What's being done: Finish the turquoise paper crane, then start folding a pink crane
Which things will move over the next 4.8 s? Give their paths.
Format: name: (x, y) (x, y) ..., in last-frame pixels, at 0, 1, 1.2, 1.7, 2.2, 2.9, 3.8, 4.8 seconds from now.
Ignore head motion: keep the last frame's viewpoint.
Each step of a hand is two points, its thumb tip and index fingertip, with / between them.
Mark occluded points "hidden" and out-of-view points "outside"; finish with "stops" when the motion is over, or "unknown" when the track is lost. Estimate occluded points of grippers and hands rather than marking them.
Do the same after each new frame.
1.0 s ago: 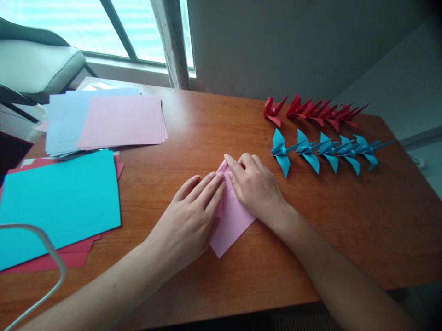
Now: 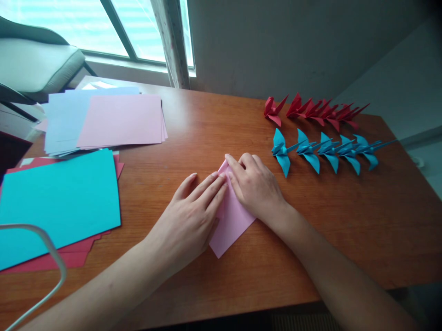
right hand: (231, 174)/(227, 155) (230, 175)/(227, 157) (230, 175)/(227, 156) (230, 175)/(227, 156) (230, 175)/(227, 156) (230, 175)/(226, 156) (224, 168)/(227, 150) (237, 147)/(234, 144)

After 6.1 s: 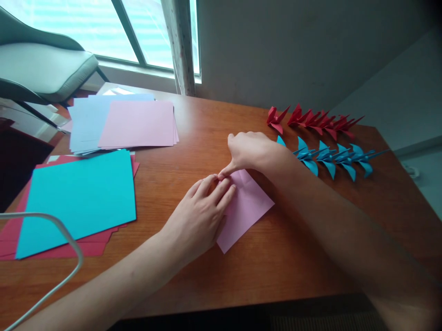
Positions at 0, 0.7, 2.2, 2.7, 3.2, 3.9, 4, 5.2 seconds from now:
left hand: (226, 210)/(236, 187) (225, 210)/(235, 187) (227, 210)/(235, 188) (223, 212)/(234, 191) (223, 212)/(234, 191) (225, 212)/(235, 190) (224, 211)/(235, 190) (220, 201)/(228, 178)
right hand: (221, 178)/(231, 153) (235, 155)/(226, 127) (228, 172)/(224, 137) (231, 167)/(226, 139) (224, 175)/(226, 142) (218, 178)/(231, 144) (218, 178)/(231, 145) (245, 171)/(240, 160)

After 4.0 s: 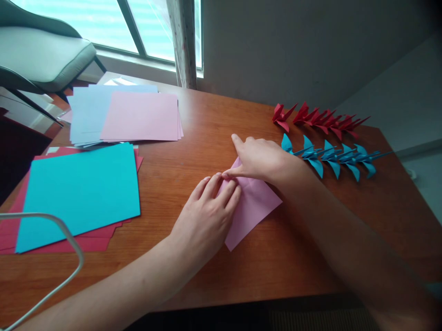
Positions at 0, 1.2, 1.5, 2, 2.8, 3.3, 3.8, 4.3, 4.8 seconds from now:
partly folded pink origami paper: (242, 200) (240, 197) (234, 192) (230, 195) (230, 195) (232, 198) (234, 202) (232, 204) (228, 204)
left hand: (230, 208)/(240, 187) (226, 198)/(235, 175) (204, 173)/(206, 156) (209, 175)/(206, 177) (221, 190)/(222, 178) (225, 193)/(215, 163) (225, 195)/(221, 167) (221, 190)/(219, 166) (221, 189)/(219, 162)
right hand: (223, 175)/(236, 141) (250, 169)/(245, 157) (251, 168)/(244, 165) (256, 175)/(245, 158) (244, 174)/(244, 165) (248, 179)/(248, 178) (253, 190)/(255, 189) (250, 188)/(244, 181) (246, 195)/(235, 179)

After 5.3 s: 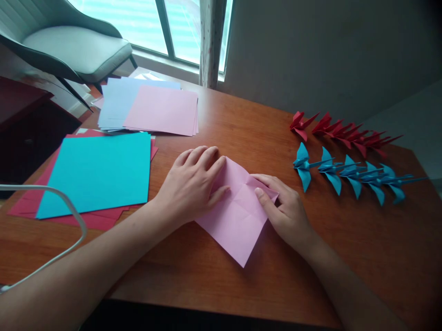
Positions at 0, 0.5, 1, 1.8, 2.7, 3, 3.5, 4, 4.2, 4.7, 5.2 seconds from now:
left hand: (228, 186)/(226, 160) (227, 185)/(226, 159) (226, 185)/(229, 160) (229, 190)/(231, 163) (226, 199)/(235, 179) (228, 201)/(235, 181) (225, 198)/(236, 175) stops
right hand: (258, 190)/(250, 177) (253, 198)/(246, 178) (249, 205)/(232, 192) (247, 205)/(232, 193) (247, 206)/(232, 194) (241, 217)/(233, 195) (232, 162)/(233, 162) (229, 154)/(235, 159) (229, 153)/(235, 159) (240, 182)/(247, 177) (240, 177)/(246, 176)

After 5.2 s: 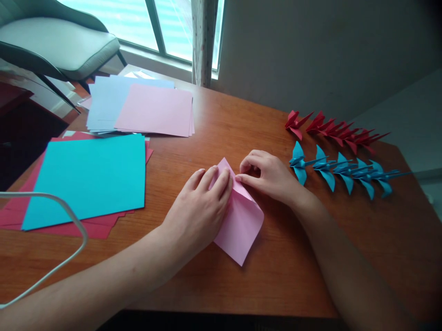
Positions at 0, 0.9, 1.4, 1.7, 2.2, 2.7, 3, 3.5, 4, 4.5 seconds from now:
partly folded pink origami paper: (234, 210) (235, 210) (234, 211) (234, 211) (234, 210) (233, 210) (233, 209) (234, 209) (235, 209) (228, 203)
left hand: (225, 200)/(234, 178) (225, 200)/(233, 178) (225, 199)/(233, 177) (224, 200)/(233, 179) (224, 199)/(233, 177) (226, 199)/(233, 178) (227, 199)/(233, 178) (227, 199)/(231, 175) (229, 199)/(232, 176) (219, 181)/(203, 175)
right hand: (238, 177)/(244, 176) (226, 153)/(232, 156) (237, 180)/(245, 176) (236, 178)/(246, 176) (223, 153)/(233, 156) (237, 181)/(244, 170) (238, 174)/(242, 167) (234, 141)/(238, 123) (253, 182)/(250, 165) (247, 186)/(244, 172)

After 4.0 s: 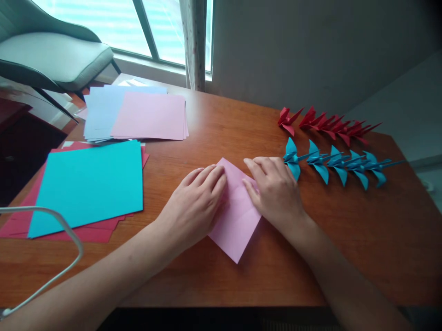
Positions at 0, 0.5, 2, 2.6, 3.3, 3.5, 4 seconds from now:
left hand: (224, 198)/(227, 176) (214, 181)/(199, 176) (210, 183)/(215, 167) (218, 209)/(237, 184) (223, 216)/(236, 190) (225, 222)/(240, 190) (233, 222)/(238, 190)
right hand: (247, 180)/(244, 163) (242, 184)/(239, 171) (241, 186)/(239, 175) (244, 189)/(238, 165) (241, 187)/(236, 166) stops

